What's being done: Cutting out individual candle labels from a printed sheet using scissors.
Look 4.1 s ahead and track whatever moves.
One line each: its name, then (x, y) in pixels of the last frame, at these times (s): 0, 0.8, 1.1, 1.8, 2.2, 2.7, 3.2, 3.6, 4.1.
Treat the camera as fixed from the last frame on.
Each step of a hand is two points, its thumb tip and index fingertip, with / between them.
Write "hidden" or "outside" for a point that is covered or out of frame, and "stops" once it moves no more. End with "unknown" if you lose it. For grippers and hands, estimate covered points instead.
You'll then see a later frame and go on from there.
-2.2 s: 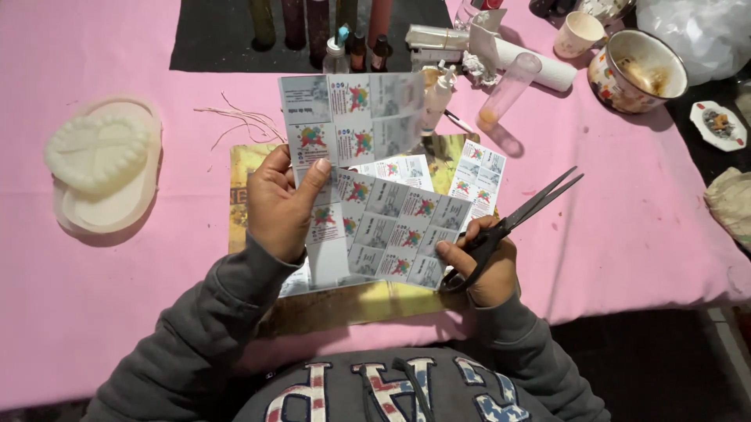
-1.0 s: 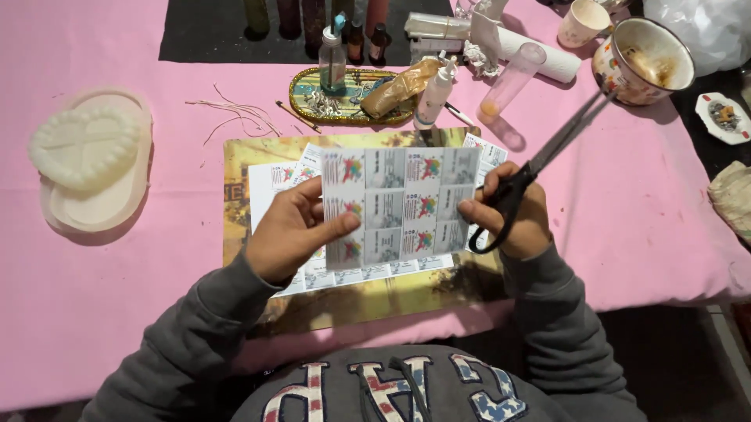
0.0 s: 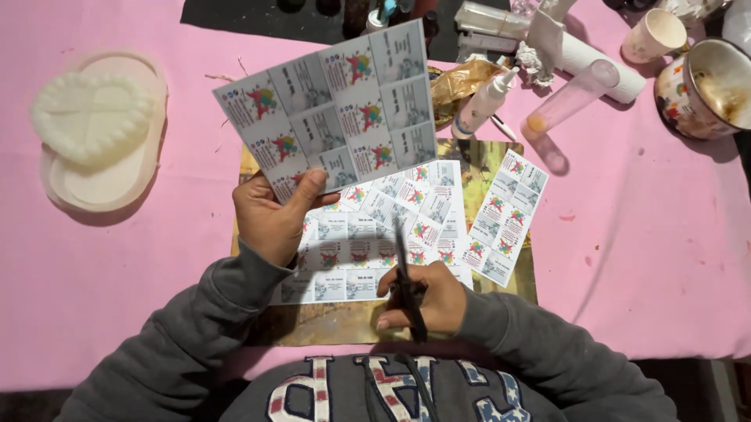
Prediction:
black-handled scissors: (405, 281) (406, 263) (411, 251) (408, 249) (406, 250) (404, 251) (405, 250) (407, 252) (410, 259)
rectangular label sheet piece: (332, 114) (389, 150) (396, 155) (399, 160) (390, 155) (384, 152) (389, 163) (386, 167) (390, 178)
left hand: (317, 177)/(318, 165) (360, 213)/(364, 205) (365, 218)/(369, 212) (368, 221)/(371, 217) (362, 219)/(366, 207) (360, 218)/(363, 212) (364, 222)/(369, 217) (368, 227)/(374, 223) (373, 235)/(380, 226)
right hand: (385, 324)/(384, 296) (400, 305)/(385, 274) (406, 286)/(389, 264) (404, 290)/(388, 264) (396, 289)/(387, 269) (389, 288)/(391, 275) (389, 285)/(391, 280) stops

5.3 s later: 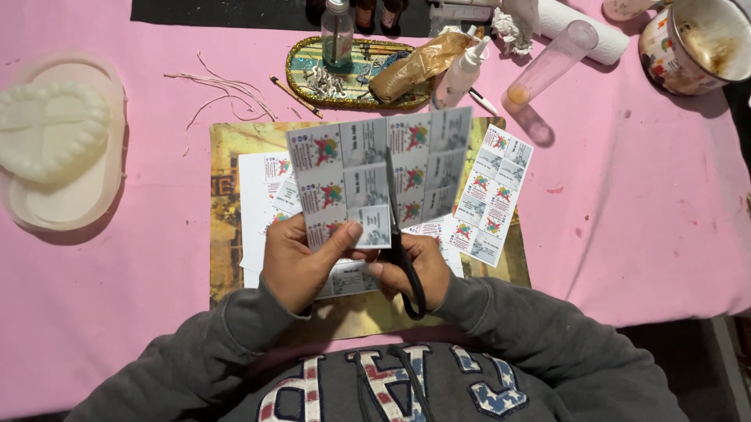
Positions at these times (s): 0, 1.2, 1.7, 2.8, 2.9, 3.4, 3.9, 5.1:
rectangular label sheet piece: (364, 178) (370, 188) (367, 186) (363, 192) (363, 192) (354, 197) (338, 207) (355, 232)
left hand: (351, 229)/(357, 221) (362, 241)/(371, 236) (364, 240)/(372, 233) (364, 242)/(373, 234) (364, 241)/(372, 234) (350, 230)/(354, 224) (332, 208)/(342, 207) (352, 234)/(363, 230)
right hand: (377, 268)/(366, 261) (386, 270)/(368, 243) (385, 269)/(368, 241) (380, 269)/(367, 243) (379, 268)/(366, 245) (376, 266)/(367, 260) (372, 266)/(368, 267) (371, 261)/(365, 236)

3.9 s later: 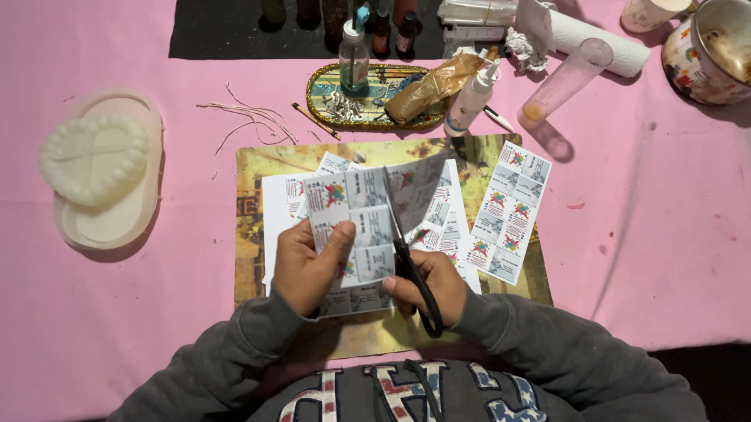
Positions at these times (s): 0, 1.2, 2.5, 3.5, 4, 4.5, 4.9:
black-handled scissors: (402, 249) (414, 251) (450, 228) (455, 220) stops
rectangular label sheet piece: (354, 226) (372, 250) (379, 261) (380, 254) stops
short label strip: hidden (437, 204) (405, 221) stops
left hand: (347, 227)/(357, 226) (368, 251)/(380, 247) (378, 260)/(361, 239) (282, 223)/(254, 129) (239, 165)/(227, 131) (284, 317)/(239, 224) (284, 302)/(239, 240)
right hand: (389, 283)/(387, 283) (389, 278)/(382, 253) (472, 255)/(476, 228) unknown

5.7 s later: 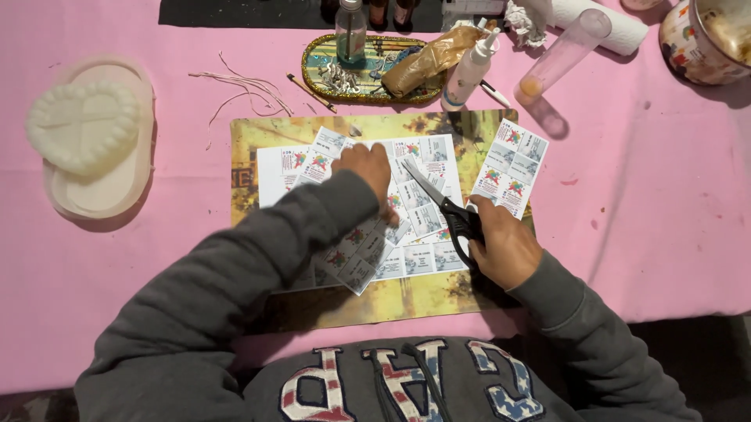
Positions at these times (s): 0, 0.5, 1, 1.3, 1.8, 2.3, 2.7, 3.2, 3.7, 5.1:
black-handled scissors: (451, 211) (486, 206) (529, 188) (522, 186) (530, 180) (472, 137) (523, 177) (504, 169) (521, 147) (444, 151)
rectangular label sheet piece: (357, 252) (356, 261) (364, 261) (364, 259) (361, 239) (341, 127) (319, 116) (322, 114) (329, 118) (333, 129)
long label strip: (508, 173) (508, 173) (508, 173) (508, 173) (508, 173) (508, 173) (508, 173) (508, 173) (490, 184) (337, 226)
left hand: (394, 220)/(372, 164) (368, 251)/(382, 202) (364, 265)/(368, 207) (368, 267)/(369, 202) (367, 225)/(357, 196) (308, 126)/(303, 115) (283, 119)/(281, 107) (290, 114)/(287, 103) (298, 116)/(294, 108) (292, 133)/(290, 116)
right hand: (473, 243)/(473, 197) (497, 234)/(495, 201) (521, 229)/(529, 198) (515, 228)/(522, 197) (517, 219)/(516, 187) (452, 171)/(479, 139) (491, 194)/(539, 177) (485, 193)/(527, 160) (490, 178)/(539, 142) (421, 167)/(444, 128)

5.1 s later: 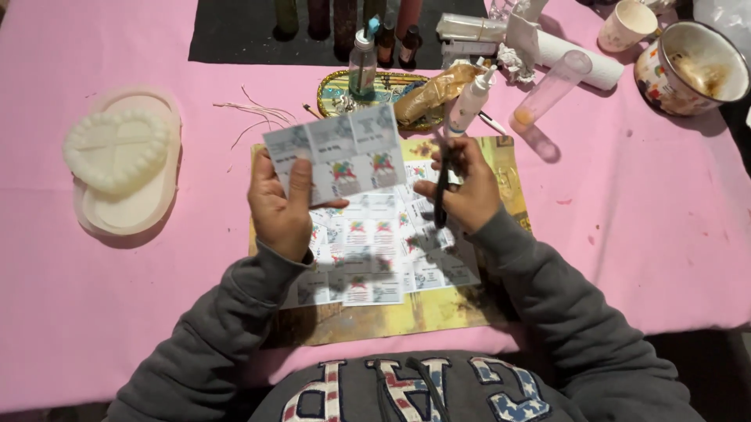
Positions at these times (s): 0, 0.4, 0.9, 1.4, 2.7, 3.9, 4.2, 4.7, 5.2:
black-handled scissors: (444, 173) (422, 227) (411, 237) (410, 234) stops
rectangular label sheet piece: (336, 155) (319, 168) (329, 177) stops
left hand: (296, 160)/(294, 143) (301, 188)/(284, 159) (311, 197)/(295, 171) (309, 195)/(293, 166) (314, 199)/(301, 178) (315, 200)/(304, 178) (312, 199)/(298, 176) stops
right hand: (422, 188)/(443, 150) (428, 266)/(399, 232) (415, 274)/(389, 250) (410, 270)/(391, 249) (407, 268)/(387, 247) (407, 269)/(388, 248) (402, 268)/(391, 251) (395, 268)/(396, 256) (391, 261)/(395, 259)

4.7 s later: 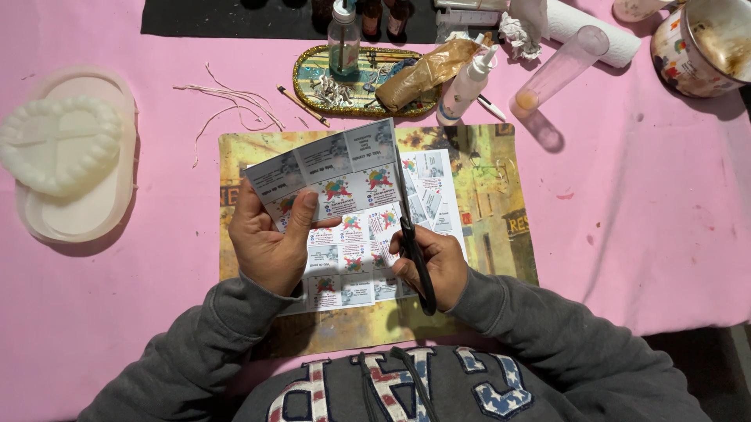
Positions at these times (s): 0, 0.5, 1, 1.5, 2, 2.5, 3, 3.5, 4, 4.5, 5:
black-handled scissors: (407, 227) (407, 225) (409, 225) (413, 228) (416, 230) (421, 229) (429, 222) (405, 239) (392, 244) stops
rectangular label sheet piece: (325, 172) (328, 174) (333, 181) (340, 186) (344, 191) (349, 195) (335, 184) (337, 184) (352, 189) stops
left hand: (309, 197)/(290, 169) (309, 200)/(292, 172) (314, 204)/(303, 181) (321, 208)/(314, 188) (324, 213)/(315, 188) (329, 215)/(321, 190) (318, 207)/(306, 184) (322, 208)/(312, 185) (334, 213)/(326, 186) stops
right hand: (395, 265)/(394, 253) (390, 258)/(394, 255) (394, 254)/(394, 251) (398, 252)/(396, 248) (397, 251)/(397, 250) (404, 253)/(399, 250) (407, 250)/(401, 236) (399, 277)/(383, 251) (393, 283)/(376, 266) stops

